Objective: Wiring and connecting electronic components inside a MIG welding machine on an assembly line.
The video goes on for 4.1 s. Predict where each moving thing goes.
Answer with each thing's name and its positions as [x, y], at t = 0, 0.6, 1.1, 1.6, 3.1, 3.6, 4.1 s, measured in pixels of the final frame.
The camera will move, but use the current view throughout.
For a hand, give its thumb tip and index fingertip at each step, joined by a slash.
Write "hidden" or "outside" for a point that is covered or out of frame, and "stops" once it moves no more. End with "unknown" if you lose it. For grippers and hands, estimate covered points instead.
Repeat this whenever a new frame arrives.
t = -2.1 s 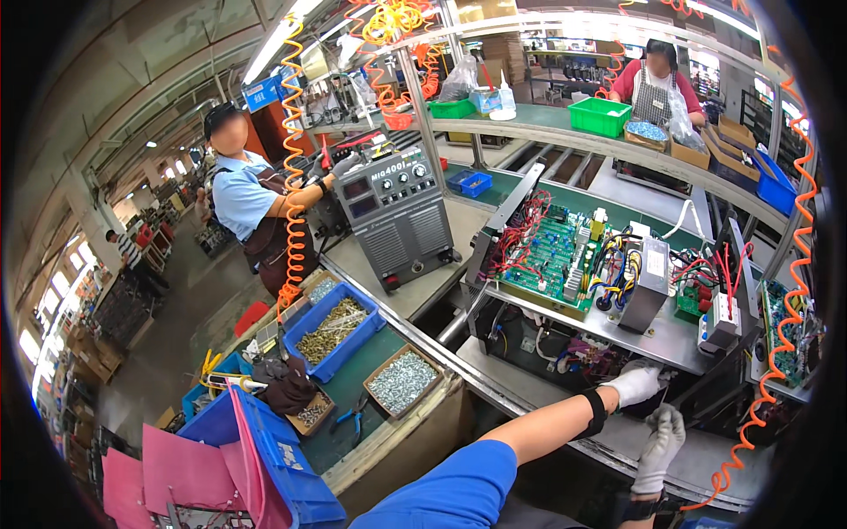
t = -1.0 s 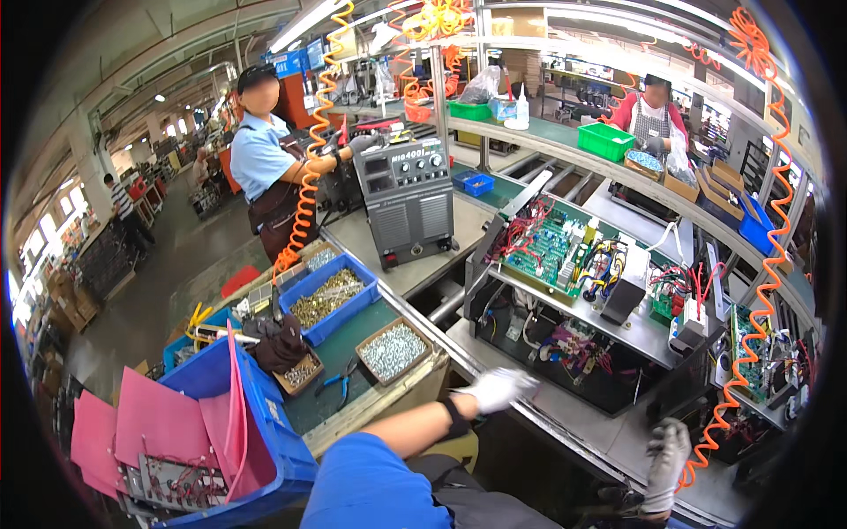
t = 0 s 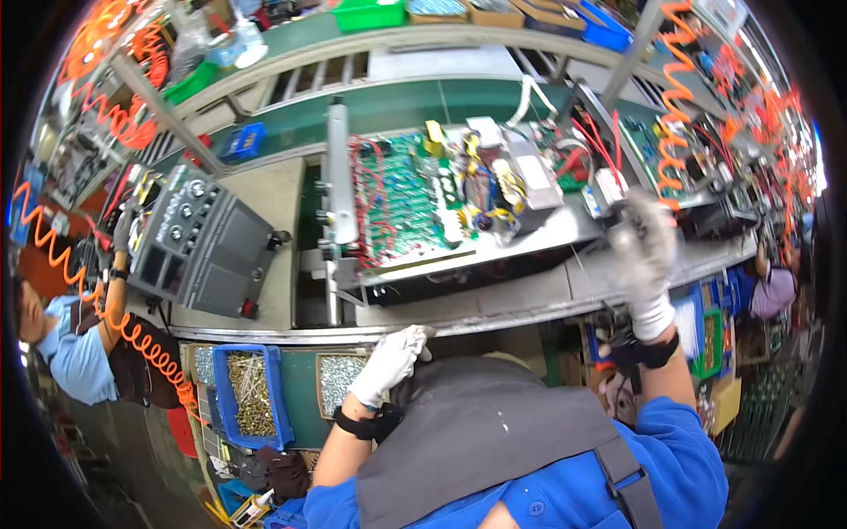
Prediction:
bunch of white cable ties: [416, 344] [503, 364] [468, 358] [428, 331] [452, 335] [453, 330] [462, 334]
left hand: [422, 341]/[430, 336] [508, 369]/[506, 382] [499, 339]/[488, 342] [453, 308]/[443, 295] [437, 319]/[433, 305] [443, 313]/[440, 309] [459, 306]/[452, 303]
right hand: [620, 235]/[632, 206] [525, 343]/[513, 337] [515, 330]/[505, 324] [463, 292]/[459, 291] [462, 301]/[463, 296] [465, 299]/[465, 294] [474, 303]/[471, 295]

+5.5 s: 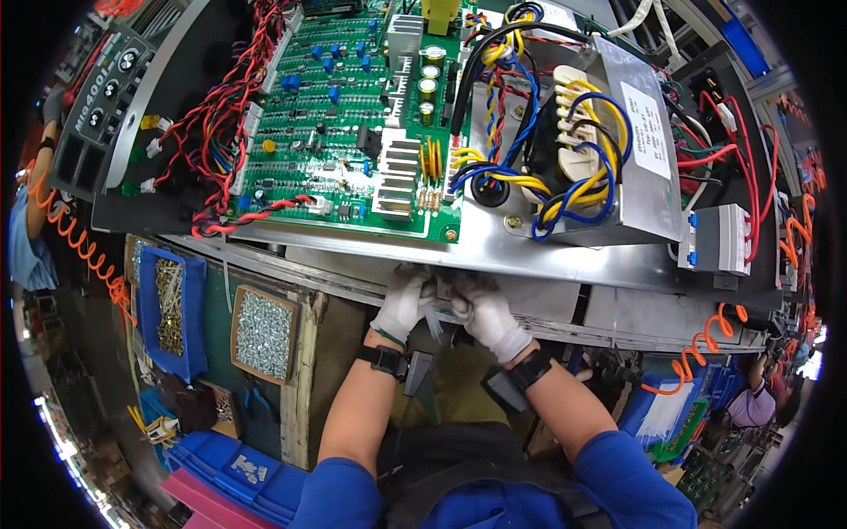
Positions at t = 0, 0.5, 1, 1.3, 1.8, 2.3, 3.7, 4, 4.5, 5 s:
bunch of white cable ties: [431, 317] [431, 308] [444, 304] hidden hidden hidden [413, 275] [425, 281] [415, 271] [416, 270]
left hand: [428, 270]/[426, 274] [455, 319]/[453, 329] [468, 306]/[456, 310] [427, 267]/[415, 260] [437, 241]/[426, 244] [452, 256]/[436, 259] [423, 277]/[421, 274] [441, 281]/[438, 285] [426, 278]/[433, 267] [433, 279]/[434, 275]
right hand: [459, 278]/[451, 277] [449, 299]/[446, 295] [483, 285]/[476, 282] [496, 286]/[492, 279] [521, 282]/[516, 281] [488, 278]/[484, 264] [455, 264]/[458, 249] [460, 272]/[460, 258] [468, 276]/[462, 264] [460, 282]/[446, 268]

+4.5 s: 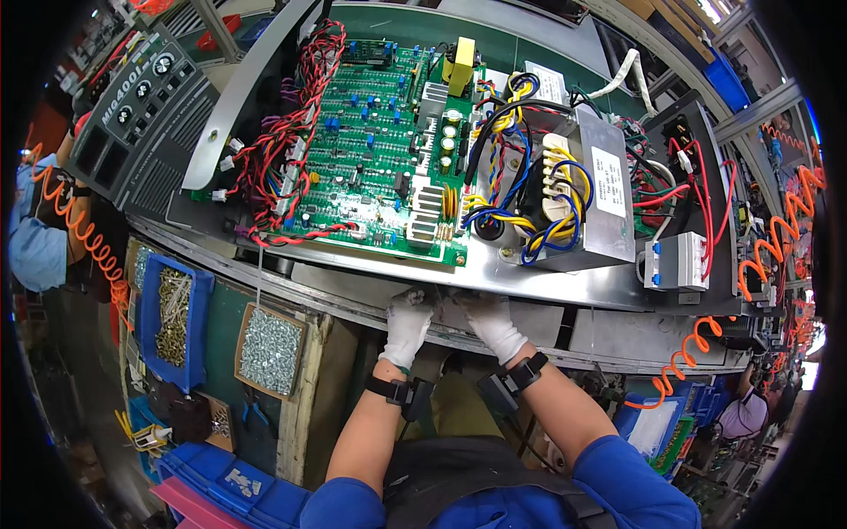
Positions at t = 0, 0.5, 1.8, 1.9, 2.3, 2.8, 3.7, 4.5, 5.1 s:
bunch of white cable ties: [414, 299] [415, 298] [448, 348] [451, 353] [574, 353] [644, 271] [559, 13] [625, 99] [579, 55]
white sleeved cable: [633, 56] [633, 56] [633, 56] [633, 56] [633, 56] [633, 56] [633, 56] [633, 56] [611, 54]
left hand: [424, 305]/[430, 296] [431, 306]/[432, 303] [437, 363]/[431, 360] [466, 376]/[457, 376] [596, 390]/[580, 400] [683, 320]/[648, 315] [588, 45]/[577, 58] [628, 113]/[629, 123] [593, 76]/[582, 87]
right hand: [461, 305]/[455, 295] [454, 310]/[443, 298] [445, 357]/[442, 335] [471, 367]/[467, 350] [608, 376]/[600, 358] [729, 315]/[749, 274] [765, 243]/[734, 230] [603, 160]/[609, 149] [635, 146]/[636, 142]

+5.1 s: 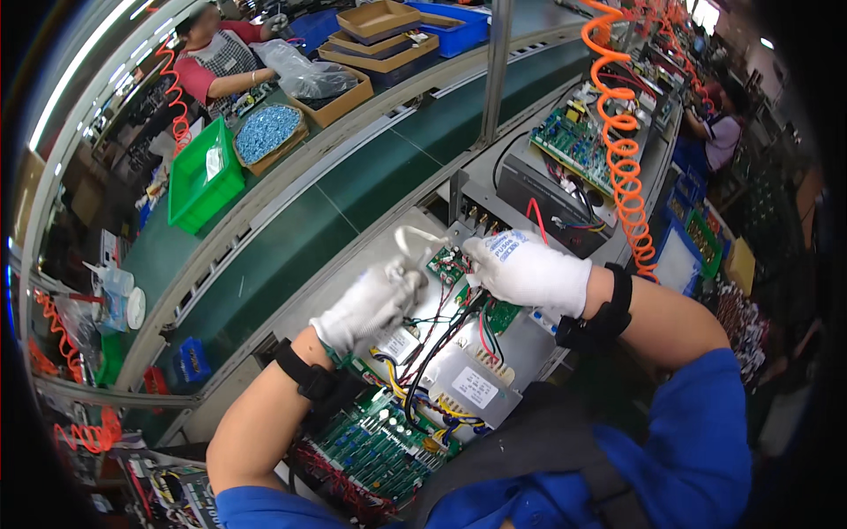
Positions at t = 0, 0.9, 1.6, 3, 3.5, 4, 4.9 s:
bunch of white cable ties: [396, 274] [335, 351] [425, 285] [406, 282] [409, 279] [424, 295] [387, 258]
white sleeved cable: [404, 233] [445, 334] [445, 340] [443, 317] [438, 317] [443, 323] [435, 301]
left hand: [419, 283]/[421, 289] [407, 374]/[409, 364] [436, 311]/[427, 317] [431, 289]/[432, 301] [430, 291]/[429, 299] [454, 303]/[437, 318] [408, 266]/[400, 270]
right hand: [480, 270]/[477, 258] [436, 301]/[445, 289] [445, 303]/[438, 284] [448, 287]/[445, 283] [439, 278]/[431, 275] [466, 261]/[443, 253] [423, 246]/[404, 217]

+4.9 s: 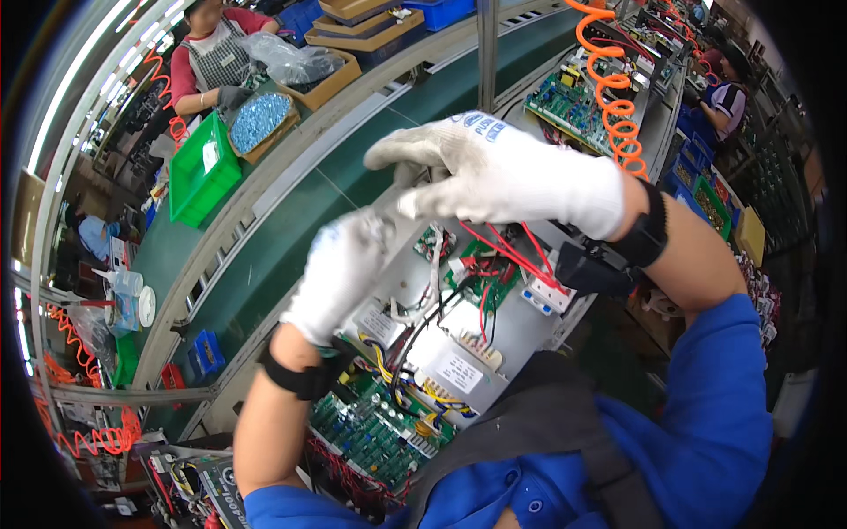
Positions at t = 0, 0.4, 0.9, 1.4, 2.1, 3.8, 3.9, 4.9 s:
bunch of white cable ties: [377, 231] [377, 307] [384, 325] [419, 341] [414, 362] [392, 317] [389, 307] [433, 269]
left hand: [397, 238]/[391, 243] [397, 305]/[410, 305] [420, 323]/[421, 320] [448, 338]/[455, 319] [431, 352]/[442, 328] [438, 310]/[438, 304] [433, 292]/[432, 287] [444, 281]/[449, 282]
right hand: [403, 214]/[384, 187] [445, 286]/[430, 265] [520, 321]/[499, 303] [471, 366]/[455, 346] [474, 281]/[462, 253] [453, 284]/[451, 289] stops

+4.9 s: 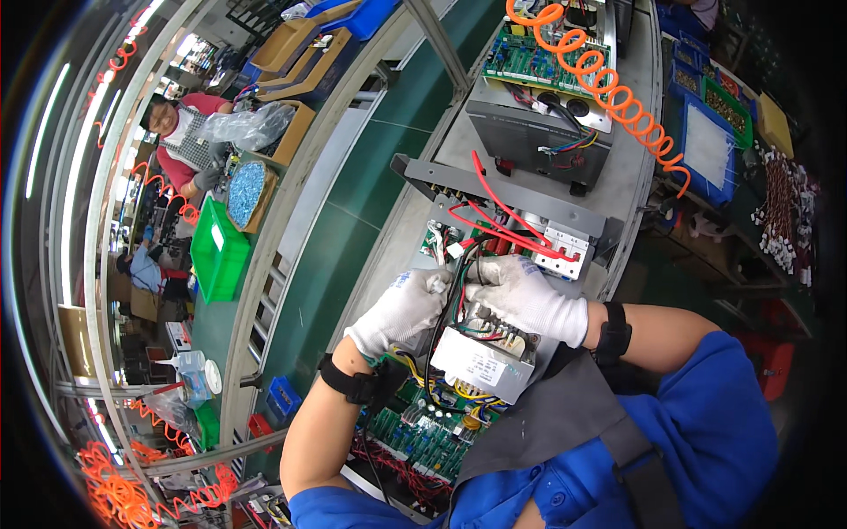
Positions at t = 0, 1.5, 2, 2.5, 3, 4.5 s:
white cable tie: hidden [472, 273] [465, 280] [472, 278] [464, 292] hidden
left hand: [446, 292]/[455, 290] [467, 270]/[465, 280] [457, 274]/[461, 282] [469, 273]/[464, 273] [461, 277]/[457, 276] [393, 328]/[402, 304]
right hand: [465, 291]/[458, 291] [488, 272]/[483, 262] [495, 269]/[486, 257] [481, 273]/[473, 256] [493, 275]/[482, 249] [388, 346]/[358, 342]

